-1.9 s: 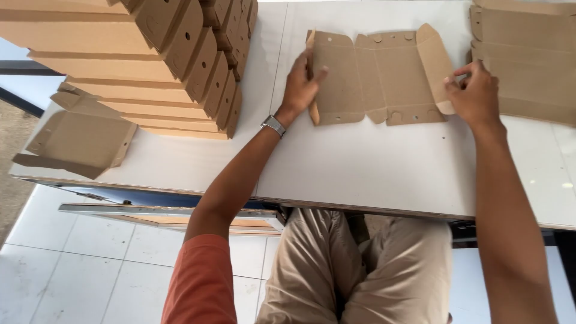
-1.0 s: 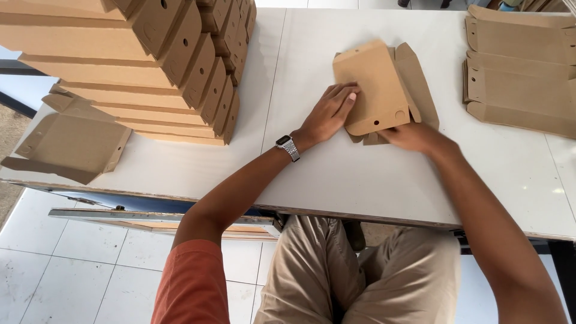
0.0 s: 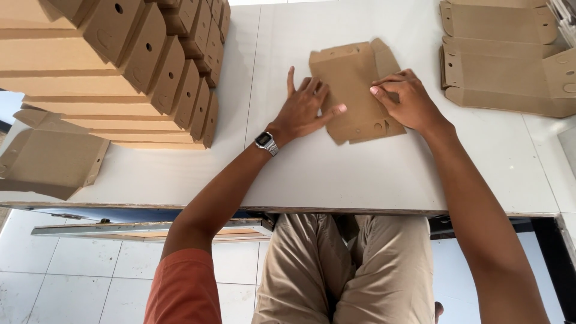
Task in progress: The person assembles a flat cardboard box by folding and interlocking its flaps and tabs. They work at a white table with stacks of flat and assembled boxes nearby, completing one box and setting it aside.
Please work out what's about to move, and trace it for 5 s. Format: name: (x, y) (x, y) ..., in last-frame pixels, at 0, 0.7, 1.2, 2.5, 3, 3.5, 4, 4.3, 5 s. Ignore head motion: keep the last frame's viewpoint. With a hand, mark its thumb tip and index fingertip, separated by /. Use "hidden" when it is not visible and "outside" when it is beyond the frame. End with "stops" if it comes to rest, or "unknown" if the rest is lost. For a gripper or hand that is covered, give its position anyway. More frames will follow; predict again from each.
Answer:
brown die-cut cardboard box blank: (357, 91) (356, 94) (376, 79) (355, 102) (332, 106) (330, 112) (329, 111) (328, 110) (339, 118)
left hand: (343, 109)/(327, 92) (328, 102)/(322, 82) (326, 81)/(341, 72) (329, 120)/(332, 100) (345, 119)/(348, 102) (343, 126)/(356, 115) (341, 128)/(356, 114) (340, 127)/(354, 114) (344, 138)/(363, 128)
right hand: (373, 91)/(373, 95) (385, 88)/(390, 77) (407, 77)/(407, 46) (415, 85)/(415, 81) (405, 96)/(404, 93) (409, 93)/(408, 55) (407, 96)/(395, 92) (403, 96)/(391, 91) (388, 96)/(393, 72)

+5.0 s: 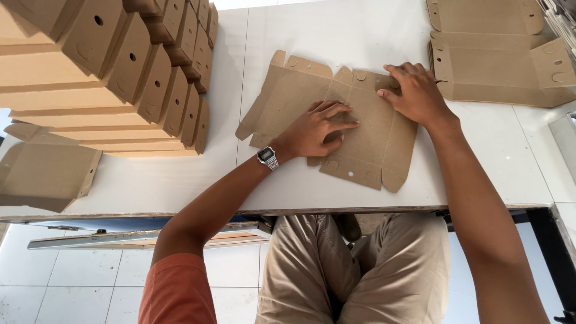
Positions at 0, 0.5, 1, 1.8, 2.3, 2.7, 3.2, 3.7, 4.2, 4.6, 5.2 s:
brown die-cut cardboard box blank: (333, 117) (331, 118) (330, 118) (320, 113) (319, 112) (318, 113) (319, 113) (348, 125) stops
left hand: (339, 137)/(358, 126) (339, 136)/(357, 124) (339, 137)/(354, 118) (336, 120)/(342, 98) (336, 119)/(341, 97) (333, 119)/(337, 96) (334, 119)/(329, 96) (356, 152)/(360, 114) (359, 150)/(363, 114) (359, 150)/(362, 114) (358, 152)/(355, 108)
right hand: (383, 92)/(386, 67) (380, 83)/(378, 90) (364, 104)/(352, 99) (371, 102)/(366, 98) (382, 101)/(379, 97) (366, 109)/(361, 105) (336, 116)/(336, 87) (367, 99)/(375, 98) (366, 99)/(370, 60) (370, 96)/(358, 73) (351, 106)/(345, 97)

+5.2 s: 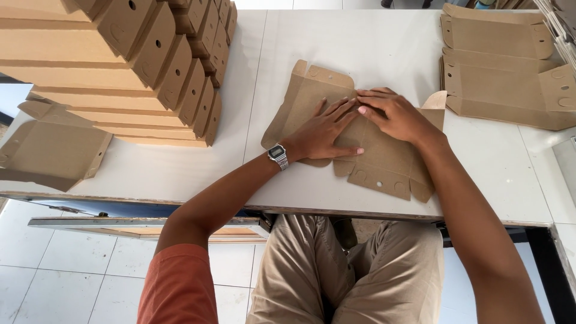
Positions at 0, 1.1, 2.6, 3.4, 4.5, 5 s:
left hand: (362, 155)/(362, 113) (366, 151)/(367, 111) (337, 103)/(335, 81) (303, 92)/(313, 77) (288, 95)/(284, 99) (279, 65)/(276, 91)
right hand: (359, 110)/(354, 101) (358, 74)/(357, 72) (341, 84)/(345, 91) (346, 110)/(341, 83) (376, 103)/(373, 97) (384, 90)/(381, 91)

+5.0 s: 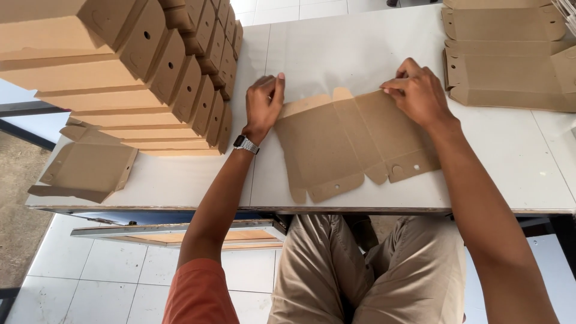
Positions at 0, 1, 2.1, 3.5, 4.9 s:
brown die-cut cardboard box blank: (359, 138) (335, 129) (341, 91) (354, 127) (357, 133)
left hand: (280, 75)/(280, 100) (295, 98)/(295, 66) (309, 111)/(311, 101) (284, 99)/(292, 98) (292, 101)/(285, 110)
right hand: (388, 90)/(386, 90) (386, 81)/(384, 63) (404, 98)/(414, 72) (391, 97)/(397, 74) (391, 102)/(398, 79)

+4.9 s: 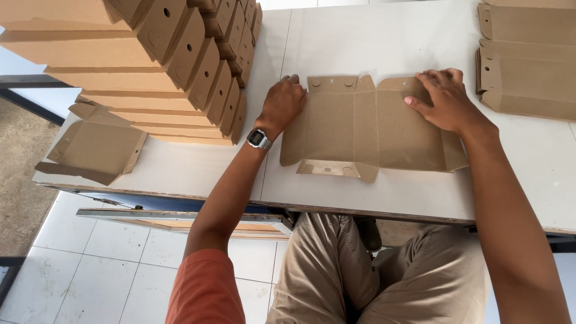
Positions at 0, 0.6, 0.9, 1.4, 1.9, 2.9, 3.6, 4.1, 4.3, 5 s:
brown die-cut cardboard box blank: (369, 129) (367, 124) (365, 128) (366, 132) (349, 129) (354, 123) (353, 119) (351, 119) stops
left hand: (304, 90)/(296, 100) (325, 96)/(309, 71) (318, 95)/(310, 84) (327, 105)/(310, 101) (313, 99)/(318, 97) (332, 128)/(341, 93) (351, 97)/(336, 93) (342, 89)/(346, 78) (340, 87)/(348, 77) (355, 104)/(359, 96)
right hand: (408, 100)/(417, 76) (405, 97)/(414, 72) (401, 98)/(410, 70) (401, 102)/(408, 77) (412, 94)/(410, 91) (400, 102)/(395, 96) (402, 99)/(396, 102) (401, 100)/(396, 97) (399, 100)/(395, 95) (427, 87)/(427, 74)

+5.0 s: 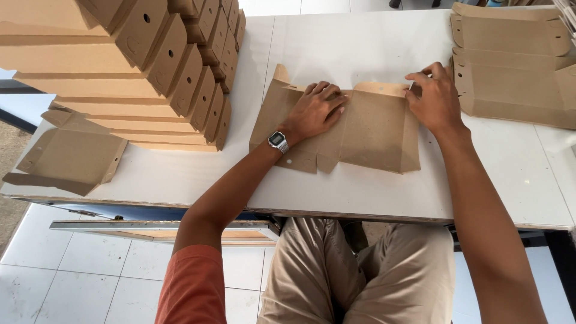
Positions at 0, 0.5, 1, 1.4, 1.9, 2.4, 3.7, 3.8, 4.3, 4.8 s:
brown die-cut cardboard box blank: (336, 125) (334, 125) (333, 124) (334, 123) (331, 122) (344, 118) (358, 117) (358, 112) (375, 105) (372, 110)
left hand: (342, 109)/(345, 101) (340, 109)/(349, 99) (340, 108)/(346, 98) (342, 108)/(347, 96) (342, 108)/(349, 100) (361, 144)/(361, 113) (308, 69)/(297, 53) (306, 65)/(291, 56) (315, 65)/(315, 68) (314, 61)/(317, 67)
right hand: (409, 92)/(409, 79) (412, 98)/(408, 93) (402, 106)/(400, 106) (401, 109)/(402, 107) (398, 101)/(401, 93) (419, 89)/(419, 80) (407, 84)/(411, 72) (410, 77)/(415, 67) (428, 60)/(427, 54) (431, 56)/(426, 67)

